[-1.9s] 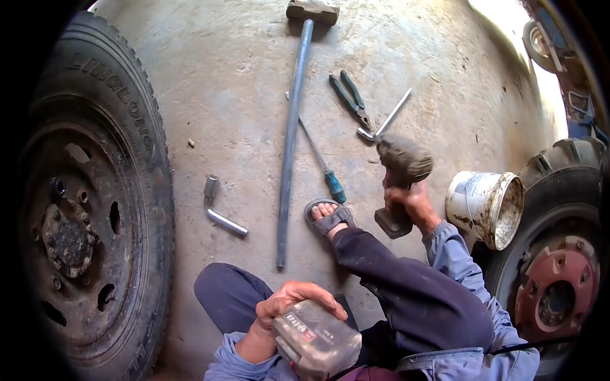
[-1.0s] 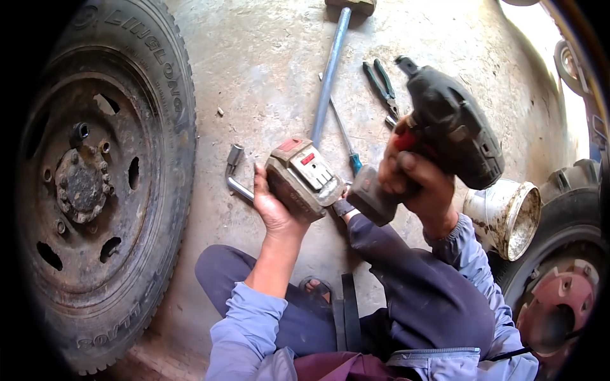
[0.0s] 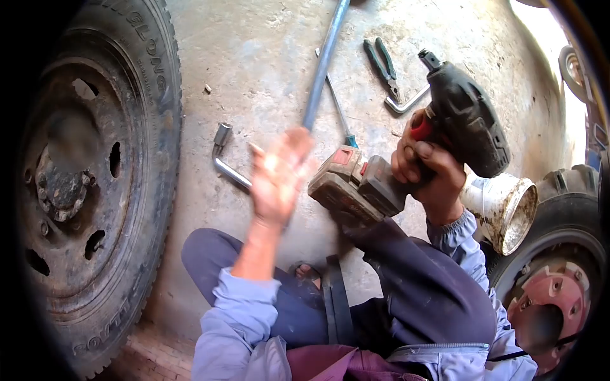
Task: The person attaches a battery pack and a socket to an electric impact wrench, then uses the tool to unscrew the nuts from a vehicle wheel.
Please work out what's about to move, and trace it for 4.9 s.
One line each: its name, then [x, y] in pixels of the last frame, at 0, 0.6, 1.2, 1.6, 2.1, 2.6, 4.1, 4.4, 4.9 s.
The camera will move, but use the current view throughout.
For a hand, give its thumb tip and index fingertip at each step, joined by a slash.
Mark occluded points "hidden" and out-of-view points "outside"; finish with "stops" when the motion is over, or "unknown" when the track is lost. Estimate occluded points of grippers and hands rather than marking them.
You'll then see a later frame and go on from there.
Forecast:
cordless impact wrench: [459, 126] [463, 142] [473, 186] [460, 187] [410, 137] [131, 54] [90, 125] [88, 120] [75, 137]
battery pack with red latch: [343, 189] [370, 186] [433, 206] [425, 210] [385, 176] [145, 131] [117, 175] [123, 170] [99, 202]
left hand: [249, 145]/[291, 127] [329, 137]/[353, 118] [384, 135]/[378, 126] [273, 126]/[260, 114] [181, 165]/[166, 152] unknown
right hand: [426, 144]/[411, 118] [424, 159]/[411, 126] [451, 188]/[453, 178] [436, 191]/[438, 184] [384, 145]/[379, 125] [147, 112]/[97, 109] [112, 177]/[87, 151] [118, 171]/[92, 143] [78, 186]/[74, 147]

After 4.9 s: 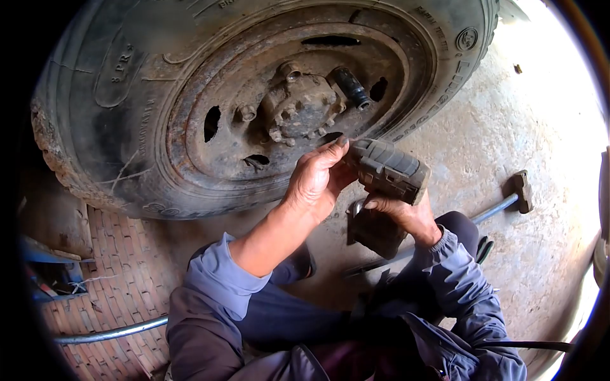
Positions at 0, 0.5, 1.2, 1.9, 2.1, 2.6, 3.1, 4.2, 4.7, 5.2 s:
cordless impact wrench: [389, 173] [397, 178] [397, 194] [406, 165] [402, 157] [392, 156] [392, 156] [394, 153] [385, 154] [386, 150]
battery pack with red latch: [374, 234] [381, 230] [391, 231] [387, 200] [386, 193] [413, 171] [439, 148] [336, 227] hidden hidden
left hand: [342, 139]/[357, 146] [347, 144]/[357, 146] [360, 161]/[367, 152] [374, 132]/[385, 126] [367, 124]/[379, 121] [358, 123]/[373, 116] [362, 120]/[380, 126] [412, 160]/[378, 137] [402, 138]/[391, 132] [404, 128]/[391, 130]
right hand: [367, 204]/[371, 159] [382, 204]/[383, 175] [370, 219]/[370, 181] [385, 178]/[383, 152] [380, 167]/[381, 151] [375, 163]/[380, 144] [393, 160]/[395, 132] [359, 180]/[351, 166] [368, 155]/[370, 142] [356, 166]/[359, 151]

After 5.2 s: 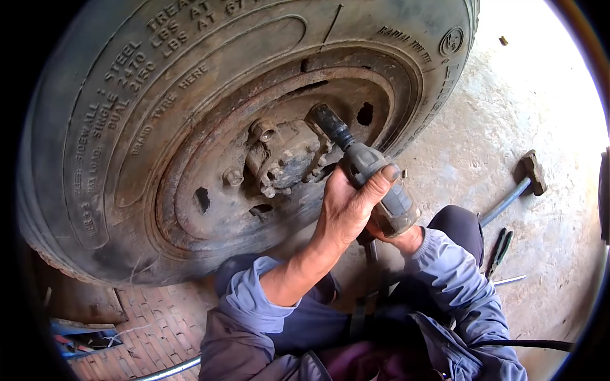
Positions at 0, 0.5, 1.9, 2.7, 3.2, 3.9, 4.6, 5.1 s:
left hand: [394, 171]/[382, 167] [392, 168]/[384, 165] [387, 161]/[381, 169] [383, 160]/[380, 165] [382, 159]/[379, 164] [382, 158]/[381, 160] [380, 156]/[382, 160] [380, 153]/[380, 162]
right hand: [355, 205]/[355, 191] [360, 196]/[364, 186] [372, 190]/[373, 168] [372, 188]/[372, 166] [371, 188]/[372, 161] [372, 188]/[371, 156] [373, 188]/[372, 155] unknown

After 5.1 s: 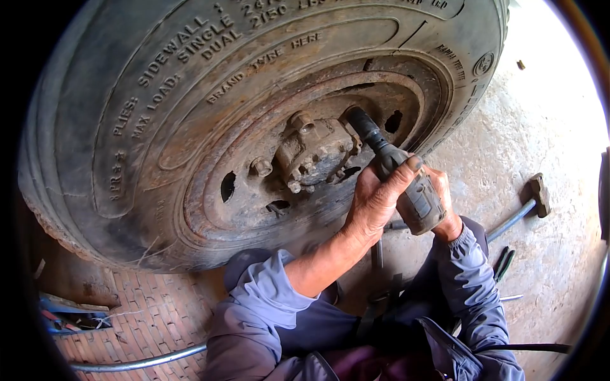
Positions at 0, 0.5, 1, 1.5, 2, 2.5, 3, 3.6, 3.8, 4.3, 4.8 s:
left hand: [415, 159]/[410, 168] [415, 160]/[412, 168] [415, 160]/[412, 163] [414, 162]/[412, 157] [414, 161]/[412, 156] [412, 160]/[411, 157] [370, 137]/[388, 142] stops

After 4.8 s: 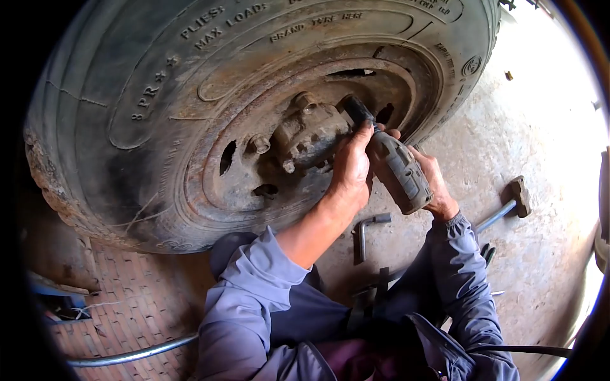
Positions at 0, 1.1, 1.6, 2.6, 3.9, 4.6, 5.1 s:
cordless impact wrench: [400, 173] [407, 197] [396, 239] [359, 246] [317, 221] stops
battery pack with red latch: hidden [381, 219] [372, 242] [353, 288] [312, 248] hidden hidden
black impact socket: [358, 111] [373, 136] [344, 185] [295, 214] [281, 174] stops
left hand: [366, 122]/[382, 128] [382, 148]/[393, 158] [356, 199]/[371, 201] [307, 217]/[324, 218] [285, 185]/[298, 191] [274, 187]/[298, 192] [273, 191]/[300, 193]
right hand: [395, 182]/[396, 158] [381, 192]/[383, 170] [380, 246]/[400, 224] [345, 265]/[346, 239] [307, 231]/[298, 208] [309, 221]/[303, 203] [310, 226]/[307, 207]

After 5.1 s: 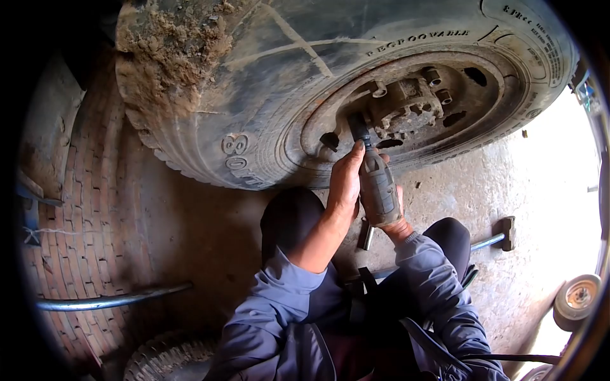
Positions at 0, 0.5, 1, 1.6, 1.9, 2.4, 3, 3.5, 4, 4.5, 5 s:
left hand: [357, 141]/[377, 154] [344, 163]/[367, 165] [342, 166]/[370, 164] [344, 164]/[378, 165] [345, 164]/[379, 166] [348, 163]/[380, 166] [351, 160]/[381, 163] [345, 152]/[378, 156] [343, 145]/[373, 145] [345, 134]/[373, 137] [345, 124]/[368, 134]
right hand: [357, 195]/[362, 173] [355, 196]/[359, 177] [359, 189]/[361, 171] [373, 183]/[369, 167] [360, 191]/[365, 174] [362, 191]/[366, 176] [364, 189]/[369, 173] [362, 190]/[369, 166] [362, 191]/[367, 172] [363, 190]/[369, 172] [372, 192]/[383, 174]

